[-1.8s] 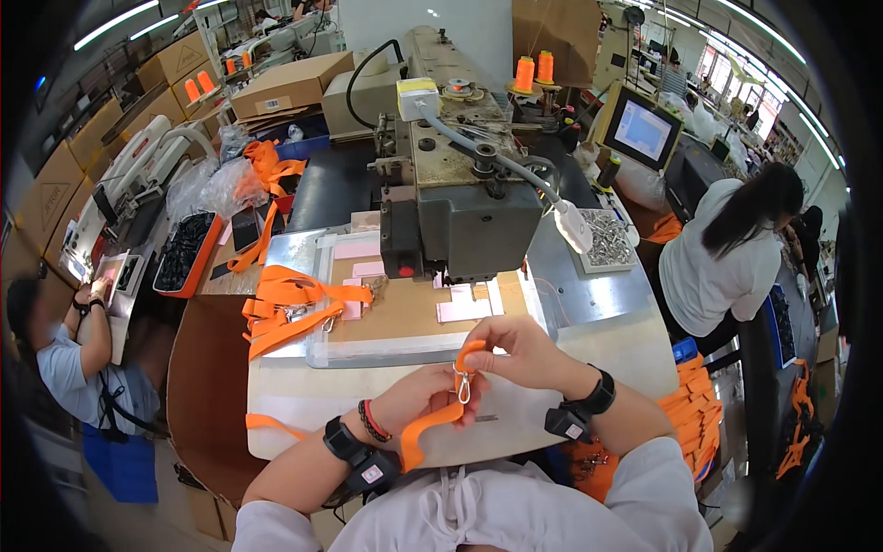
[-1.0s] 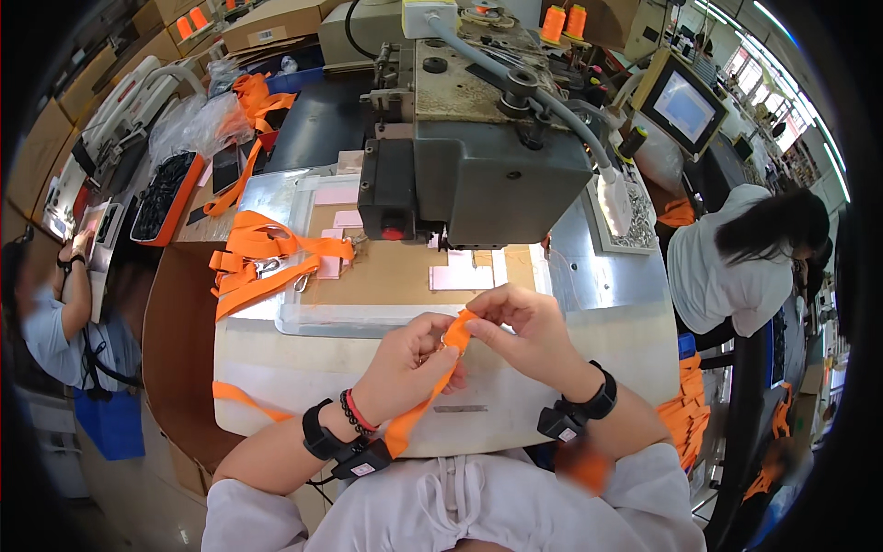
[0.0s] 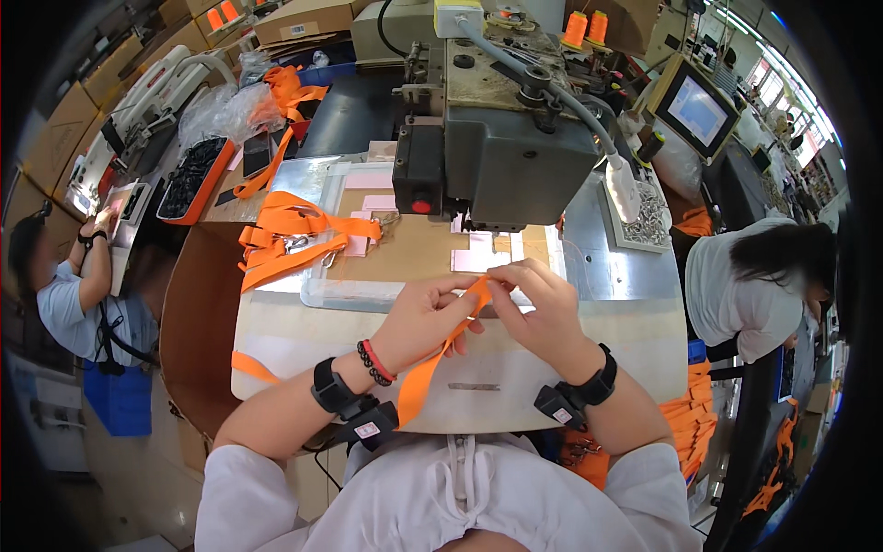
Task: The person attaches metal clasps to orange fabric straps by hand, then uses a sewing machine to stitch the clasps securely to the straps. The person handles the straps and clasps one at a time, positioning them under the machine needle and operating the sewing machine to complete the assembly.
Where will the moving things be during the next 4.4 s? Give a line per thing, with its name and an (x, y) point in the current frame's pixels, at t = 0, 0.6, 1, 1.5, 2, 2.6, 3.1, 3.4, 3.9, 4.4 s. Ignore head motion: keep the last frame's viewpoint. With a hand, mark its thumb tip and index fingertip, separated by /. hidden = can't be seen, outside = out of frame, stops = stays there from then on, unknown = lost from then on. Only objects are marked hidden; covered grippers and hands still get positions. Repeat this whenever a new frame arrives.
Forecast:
long orange fabric strap: (417, 386) (449, 351) (421, 341) (444, 334) (335, 342) (335, 341) (285, 347) (339, 331) (349, 338) (351, 335)
silver metal clasp: hidden hidden hidden (500, 298) hidden hidden (498, 253) (517, 264) (504, 261) (512, 265)
left hand: (476, 298)/(487, 285) (499, 280)/(507, 278) (480, 267)/(488, 268) (487, 292)/(501, 261) (493, 283)/(491, 268) (497, 291)/(491, 280) (481, 271)/(485, 263) (489, 284)/(488, 271) (487, 287)/(483, 272) (488, 292)/(488, 273)
right hand: (497, 288)/(496, 275) (520, 267)/(526, 262) (554, 250)/(545, 243) (505, 269)/(494, 291) (524, 271)/(512, 264) (518, 273)/(525, 264) (509, 302)/(517, 275) (521, 276)/(518, 262) (507, 289)/(516, 280) (514, 279)/(522, 277)

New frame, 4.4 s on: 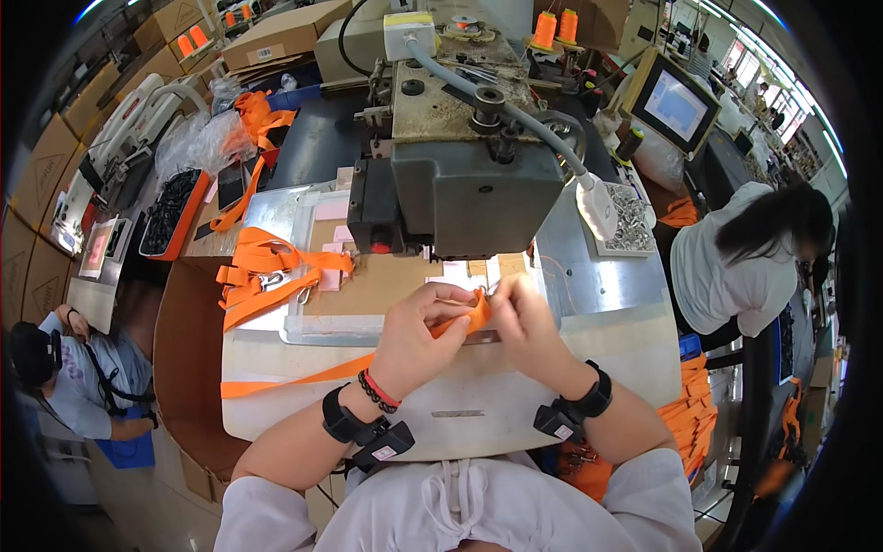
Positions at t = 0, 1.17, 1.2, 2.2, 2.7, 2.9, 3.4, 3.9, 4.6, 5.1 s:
long orange fabric strap: (331, 373) (331, 374) (331, 374) (365, 380) (353, 392) (356, 400) (370, 405) (369, 401) (333, 397) (316, 382)
bunch of orange straps with clasps: (268, 272) (268, 272) (268, 272) (284, 267) (265, 268) (248, 288) (258, 314) (274, 276) (197, 346) (259, 444)
left hand: (464, 320)/(463, 300) (467, 316)/(467, 298) (467, 317)/(467, 298) (279, 286)/(271, 246) (263, 280)/(261, 268) (299, 286)/(300, 273) (363, 363)/(360, 349) (302, 193)/(327, 205) (155, 321)/(162, 320) (255, 415)/(249, 381)
right hand: (492, 303)/(499, 300) (488, 313)/(496, 295) (487, 314)/(496, 296) (527, 328)/(529, 323) (592, 355)/(584, 346) (576, 364)/(568, 355) (567, 364)/(556, 358) (552, 373)/(546, 366) (557, 370)/(550, 362) (650, 270)/(649, 277)

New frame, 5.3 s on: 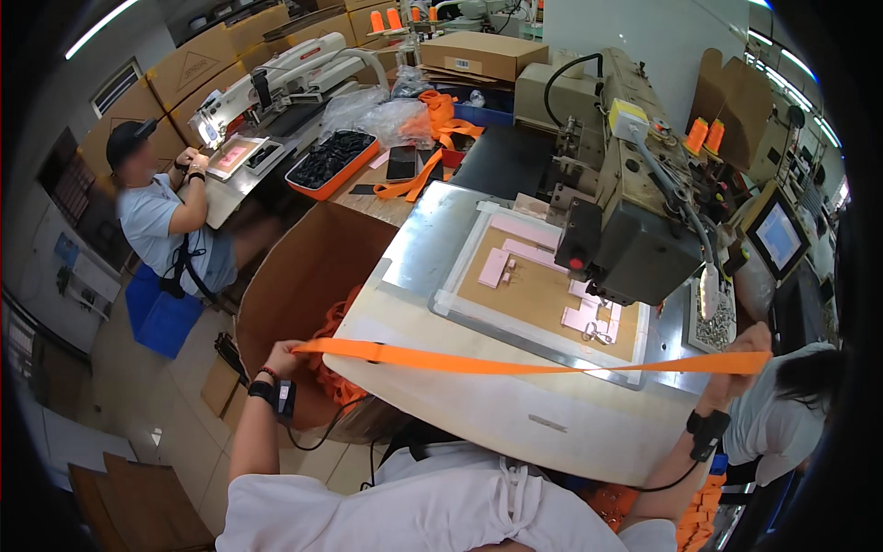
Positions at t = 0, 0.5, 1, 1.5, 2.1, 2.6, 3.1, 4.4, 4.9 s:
long orange fabric strap: (455, 363) (445, 368) (490, 352) (472, 358) (474, 359) (463, 312) (423, 302) (416, 275) (422, 271)
left hand: (307, 352)/(310, 349) (290, 158)/(310, 162) (448, 279)/(475, 258) outside outside (473, 363)/(483, 359) (548, 376)/(556, 355) (572, 350)/(568, 341) (573, 354)/(577, 344)
right hand: (766, 350)/(760, 354) (755, 369)/(745, 366) (723, 377)/(710, 379) (708, 374)/(699, 376) (710, 369)/(705, 376) (737, 362)/(720, 364) (628, 379)/(621, 377) (600, 358)/(607, 349) (586, 363)/(597, 357)

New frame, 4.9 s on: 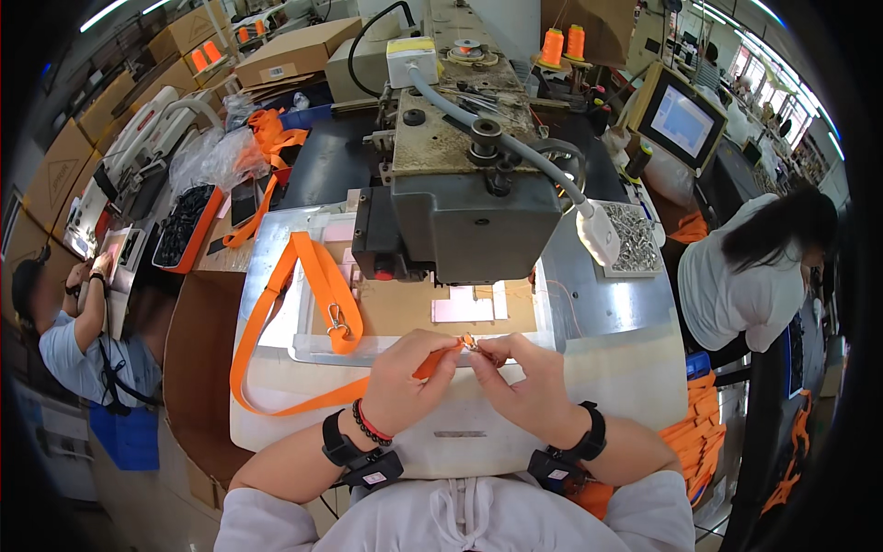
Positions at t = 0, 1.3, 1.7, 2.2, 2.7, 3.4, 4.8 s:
left hand: (454, 356)/(453, 344) (449, 369)/(448, 327) (452, 367)/(450, 317) (455, 362)/(453, 348) (462, 373)/(459, 360) (459, 363)/(459, 349) (462, 365)/(466, 355)
right hand: (473, 361)/(483, 350) (495, 333)/(481, 328) (489, 343)/(471, 350) (484, 352)/(488, 336) (473, 363)/(480, 356) (479, 364)/(485, 352) (507, 356)/(501, 356)

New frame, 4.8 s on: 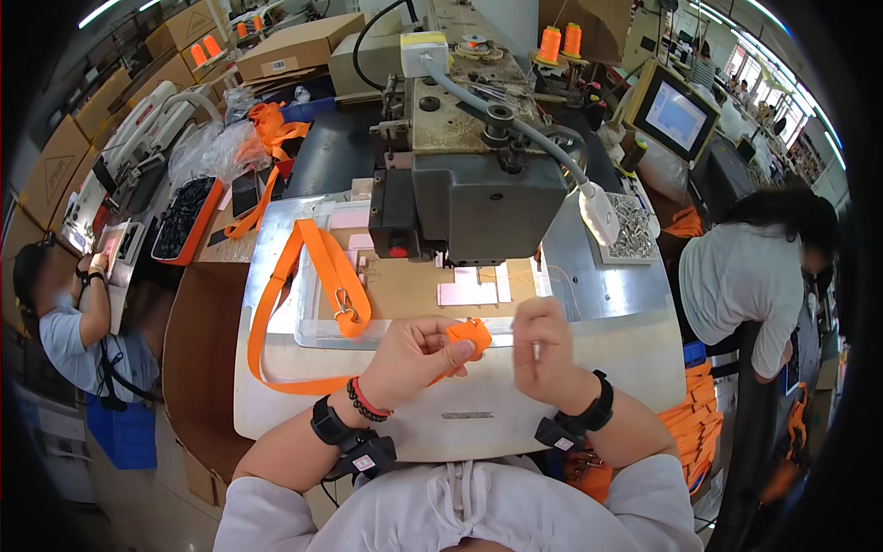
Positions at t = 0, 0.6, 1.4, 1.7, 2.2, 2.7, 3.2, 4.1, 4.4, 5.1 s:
long orange fabric strap: (259, 323) (261, 321) (263, 323) (263, 329) (264, 334) (260, 333) (262, 329) (267, 327) (276, 319) (278, 313)
left hand: (470, 345)/(472, 336) (471, 355)/(473, 339) (460, 368)/(461, 362) (464, 364)/(462, 359) (466, 366)/(475, 348) (463, 352)/(461, 340) (461, 340)/(458, 329) (458, 332)/(452, 324) (476, 308)/(473, 307) (471, 294)/(467, 295)
right hand: (513, 335)/(508, 335) (483, 355)/(481, 338) (482, 365)/(474, 340) (481, 367)/(476, 339) (480, 354)/(484, 335) (485, 347)/(474, 330) (482, 339)/(477, 328) (520, 257)/(528, 255) (541, 251)/(547, 250) (497, 310)/(490, 297)

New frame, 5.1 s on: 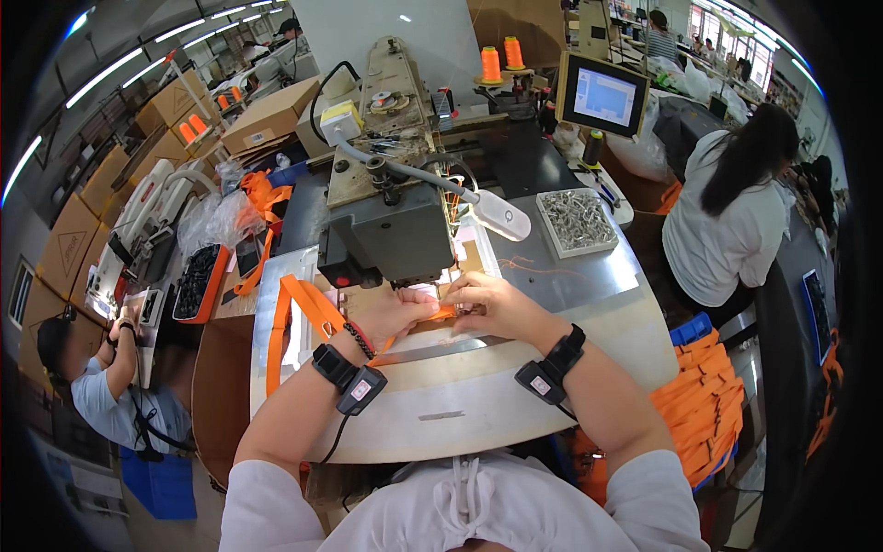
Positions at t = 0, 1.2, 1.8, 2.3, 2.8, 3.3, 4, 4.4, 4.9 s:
long orange fabric strap: (276, 345) (276, 348) (279, 346) (277, 337) stops
small dark thread snips: hidden (471, 259) (491, 254) (481, 259) (466, 256) (477, 261) (483, 260) (475, 261) (476, 263)
left hand: (437, 310)/(436, 312) (416, 334)/(414, 327) (432, 317)/(440, 299) (418, 323)/(437, 299) (414, 325)/(440, 298) (419, 326)/(439, 296) (416, 324)/(439, 295) (422, 324)/(440, 294) (428, 328)/(440, 297)
right hand: (461, 320)/(452, 309) (471, 297)/(453, 291) (477, 292)/(458, 288) (473, 289)/(455, 288) (473, 290)/(456, 289) (468, 291)/(458, 285) (467, 291)/(459, 287) (469, 291)/(458, 289) (475, 301)/(456, 294)

